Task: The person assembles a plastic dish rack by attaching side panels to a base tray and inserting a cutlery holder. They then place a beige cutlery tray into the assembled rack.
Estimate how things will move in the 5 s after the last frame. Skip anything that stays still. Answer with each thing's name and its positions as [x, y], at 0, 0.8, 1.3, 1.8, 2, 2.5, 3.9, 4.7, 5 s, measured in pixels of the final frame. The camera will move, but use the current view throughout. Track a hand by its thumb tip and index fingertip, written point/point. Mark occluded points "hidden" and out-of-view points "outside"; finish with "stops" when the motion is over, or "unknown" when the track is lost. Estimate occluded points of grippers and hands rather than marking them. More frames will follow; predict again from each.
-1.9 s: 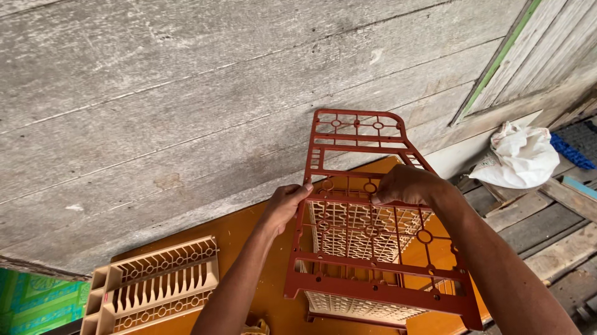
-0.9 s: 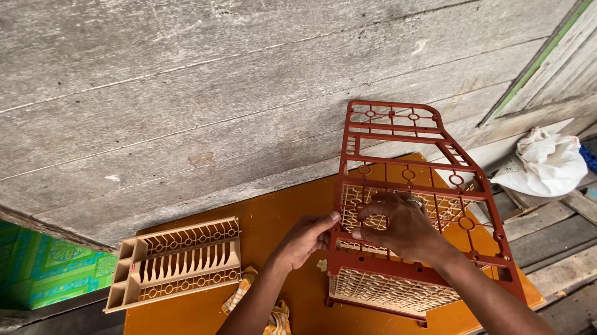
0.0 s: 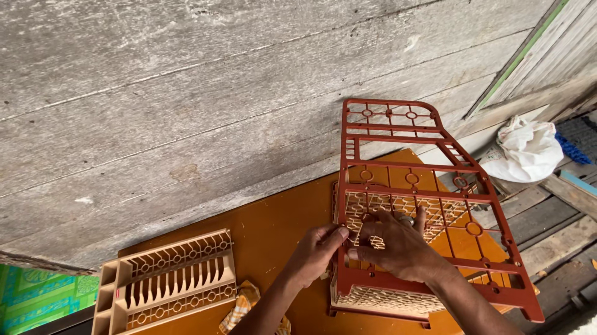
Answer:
red and beige dish rack: [401, 221] [404, 235] [409, 235] [409, 232] [411, 239] [397, 231] [339, 243] [361, 222] [359, 214]
left hand: [345, 230]/[353, 242] [337, 240]/[322, 215] [339, 254]/[335, 228] [318, 235]/[318, 231] [324, 238]/[323, 239] [337, 220]/[319, 199] [263, 263]/[260, 233] [268, 211]/[275, 196] [273, 206]/[277, 189]
right hand: [350, 258]/[358, 245] [475, 240]/[485, 214] [490, 262]/[492, 222] [496, 244]/[473, 239] [497, 244]/[472, 241] [446, 244]/[433, 247] [420, 246]/[425, 243] [447, 245]/[455, 248] [440, 250]/[450, 254]

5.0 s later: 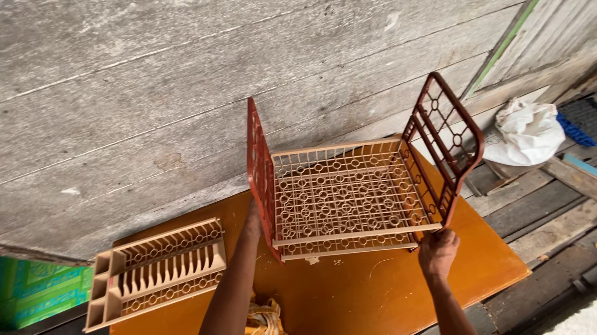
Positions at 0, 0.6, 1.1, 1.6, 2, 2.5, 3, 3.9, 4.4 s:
red and beige dish rack: [347, 195] [342, 198] [340, 197] [346, 199] [341, 206] [339, 200] [335, 193] [334, 207] [334, 207]
beige plate and cutlery tray: [160, 273] [160, 273] [160, 273] [160, 273] [160, 273] [149, 272] [152, 271] [134, 283] [130, 312]
left hand: [263, 189]/[268, 174] [259, 211]/[270, 204] [257, 207]/[269, 201] [252, 214]/[262, 215] [255, 246]/[248, 241] [219, 267]/[205, 251] [208, 262]/[209, 238] [205, 258]/[181, 238] [211, 268]/[181, 249]
right hand: [428, 229]/[438, 233] [419, 230]/[420, 215] [420, 227]/[423, 223] [421, 227]/[435, 216] [369, 248]/[368, 232] [336, 242]/[334, 227] [336, 242]/[333, 225] [320, 241]/[320, 226] [227, 277]/[233, 264]

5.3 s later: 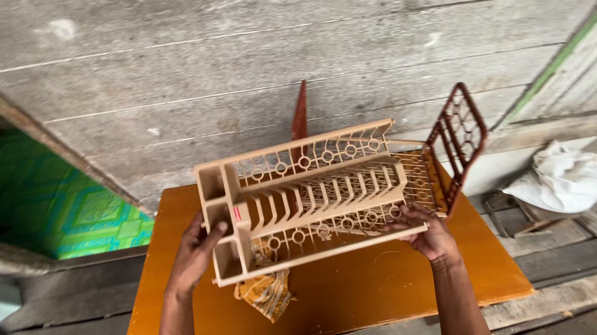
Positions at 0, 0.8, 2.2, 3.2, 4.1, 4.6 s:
red and beige dish rack: [396, 172] [396, 172] [396, 172] [396, 172] [396, 172] [346, 175]
beige plate and cutlery tray: [308, 200] [388, 157] [385, 131] [385, 210] [246, 220] [234, 184]
left hand: [222, 224]/[214, 204] [300, 149]/[299, 139] [291, 133]/[294, 122] [277, 191]/[286, 187] [218, 225]/[222, 226] [203, 181]/[206, 179]
right hand: [408, 210]/[401, 207] [506, 193]/[473, 187] [509, 174]/[492, 177] [512, 226]/[498, 218] [287, 204]/[291, 179] [382, 202]/[377, 203]

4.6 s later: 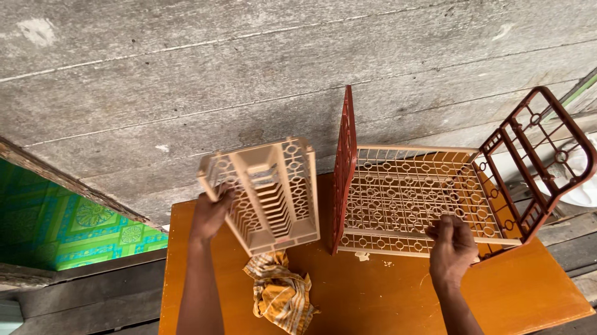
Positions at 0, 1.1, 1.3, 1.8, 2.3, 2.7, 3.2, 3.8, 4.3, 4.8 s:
red and beige dish rack: [422, 197] [419, 200] [416, 198] [441, 199] [473, 186] [452, 183] [462, 180] [455, 175] stops
beige plate and cutlery tray: [268, 197] [291, 170] [291, 170] [291, 170] [291, 170] [291, 170] [291, 170] [291, 170] [299, 174] [361, 231]
left hand: [231, 193]/[233, 190] [269, 178]/[247, 170] [345, 222]/[330, 202] [375, 201]/[375, 192] [494, 177]/[499, 156] [487, 193]/[508, 175] [421, 162]/[460, 156] [370, 170]/[373, 149] [271, 181]/[264, 169] [312, 225]/[313, 220]
right hand: [447, 219]/[440, 219] [508, 238]/[523, 243] [527, 244]/[545, 244] [543, 254]/[547, 260] [510, 278]/[516, 283] [413, 259]/[402, 253] [395, 255]/[388, 250] [420, 248]/[414, 241] [403, 243]/[399, 237] [406, 275]/[404, 261]

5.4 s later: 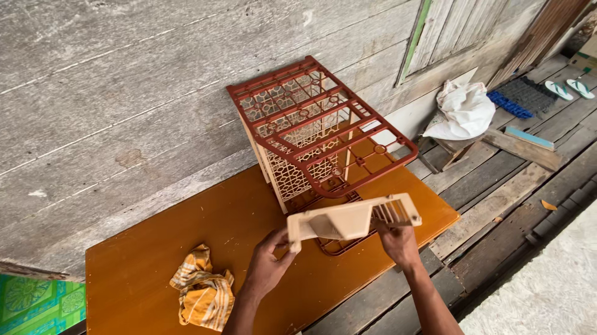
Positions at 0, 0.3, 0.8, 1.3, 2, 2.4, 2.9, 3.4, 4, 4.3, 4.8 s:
red and beige dish rack: [308, 149] [308, 149] [308, 149] [308, 149] [308, 149] [308, 149] [308, 149] [308, 149] [312, 138] [315, 135] [318, 132]
beige plate and cutlery tray: [347, 223] [359, 203] [363, 201] [360, 200] [348, 186] [349, 180] stops
left hand: [299, 249]/[296, 224] [307, 229]/[307, 203] [314, 188]/[316, 183] [325, 185]/[318, 183] [318, 187]/[316, 182] [315, 192]/[306, 179] [319, 196]/[307, 180] [308, 169]/[305, 166] [305, 166]/[302, 164] [301, 161]/[300, 162] [295, 164]/[292, 163]
right hand: [379, 222]/[374, 211] [390, 202]/[386, 192] [388, 198]/[387, 189] [381, 188]/[379, 183] [374, 175]/[376, 176] [376, 180]/[373, 178] [377, 165]/[376, 160] [378, 159]/[374, 157] [378, 157]/[376, 148] [377, 153]/[374, 144] [372, 145]/[367, 139]

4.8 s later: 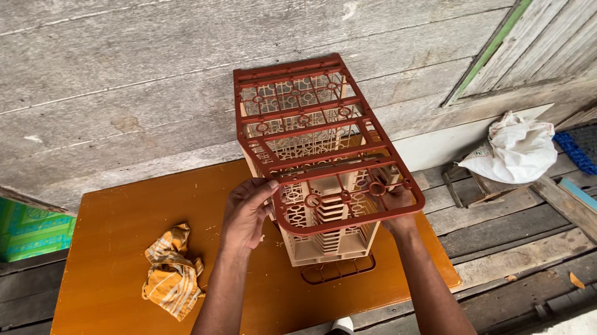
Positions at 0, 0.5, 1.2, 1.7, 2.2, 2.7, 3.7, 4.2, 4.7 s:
beige plate and cutlery tray: [331, 216] [331, 210] [337, 204] [340, 202] [335, 200] [320, 205] stops
left hand: [271, 186]/[270, 183] [291, 225]/[274, 193] [299, 199]/[297, 188] [311, 208]/[305, 199] [302, 219]/[293, 203] [276, 195]/[265, 170] [310, 207]/[311, 200] [291, 189]/[300, 201] [290, 196]/[296, 205]
right hand: [375, 180]/[375, 169] [389, 173]/[377, 166] [365, 238]/[368, 233] [366, 224]/[362, 225] [361, 229]/[363, 225] [364, 235]/[367, 214] [335, 226]/[320, 221] [332, 228]/[316, 221] [353, 257]/[347, 249]

